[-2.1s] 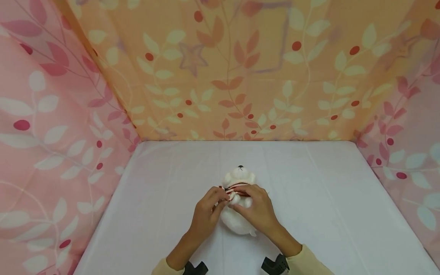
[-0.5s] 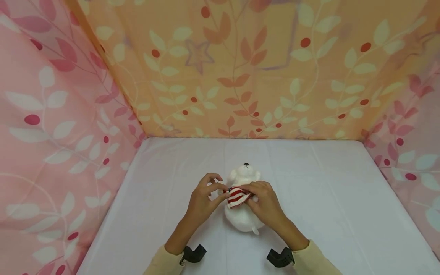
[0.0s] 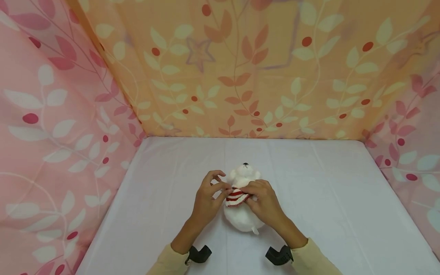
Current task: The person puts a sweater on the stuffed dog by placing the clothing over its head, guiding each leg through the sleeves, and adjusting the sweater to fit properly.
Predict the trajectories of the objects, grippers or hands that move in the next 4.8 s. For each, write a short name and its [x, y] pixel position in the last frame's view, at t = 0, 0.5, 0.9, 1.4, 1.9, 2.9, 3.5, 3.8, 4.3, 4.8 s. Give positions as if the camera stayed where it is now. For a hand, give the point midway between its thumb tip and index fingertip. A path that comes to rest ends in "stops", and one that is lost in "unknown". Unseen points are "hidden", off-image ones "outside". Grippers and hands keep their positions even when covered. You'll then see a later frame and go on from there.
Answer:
left hand: [231, 191] [233, 193] [232, 196] [237, 205] [219, 183] [220, 197] [224, 202] [227, 200] stops

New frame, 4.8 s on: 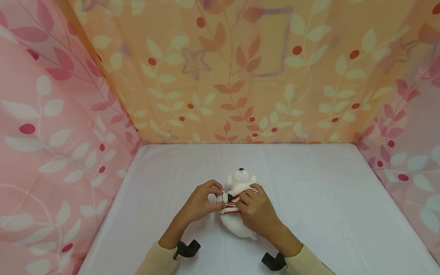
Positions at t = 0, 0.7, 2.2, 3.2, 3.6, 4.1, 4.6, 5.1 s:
left hand: [223, 203] [223, 203] [219, 199] [223, 197] [221, 196] [219, 195] [227, 198] [227, 201]
right hand: [238, 205] [238, 204] [244, 209] [231, 204] [235, 205] [240, 207] [229, 197] [234, 206]

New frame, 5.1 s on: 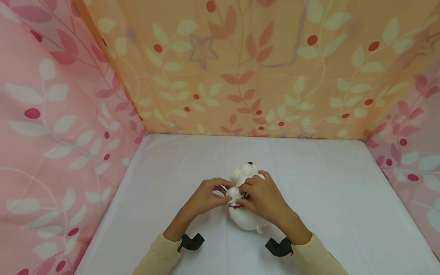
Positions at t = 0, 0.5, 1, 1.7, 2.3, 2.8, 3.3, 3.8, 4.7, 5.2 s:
red and white striped sweater: [240, 198] [239, 197] [241, 197] [243, 196] [247, 192] [246, 189] [247, 188] [251, 188] [255, 192] [256, 189]
left hand: [231, 195] [232, 192] [235, 192] [235, 192] [229, 186] [229, 185] [240, 193] [245, 196] [248, 207] [249, 193]
right hand: [239, 199] [240, 202] [244, 199] [242, 194] [256, 185] [260, 197] [247, 204] [255, 200] [262, 194] [259, 192]

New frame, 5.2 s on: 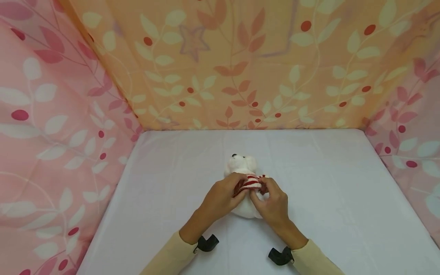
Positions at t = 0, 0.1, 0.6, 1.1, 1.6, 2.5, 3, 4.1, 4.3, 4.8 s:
left hand: [245, 187] [246, 186] [247, 194] [250, 200] [248, 189] [250, 187] [250, 187] [249, 191] [251, 194] [252, 195]
right hand: [255, 186] [254, 186] [261, 184] [265, 185] [259, 184] [262, 192] [260, 185] unknown

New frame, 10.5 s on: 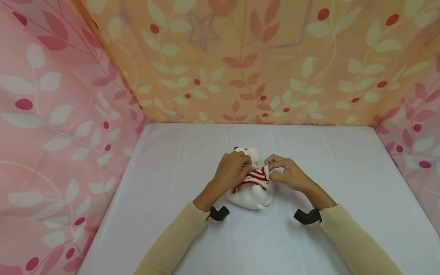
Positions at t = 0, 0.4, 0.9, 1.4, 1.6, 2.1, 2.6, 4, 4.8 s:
left hand: [251, 170] [249, 169] [253, 171] [252, 171] [253, 171] [254, 172] [247, 171] [255, 182] [260, 171]

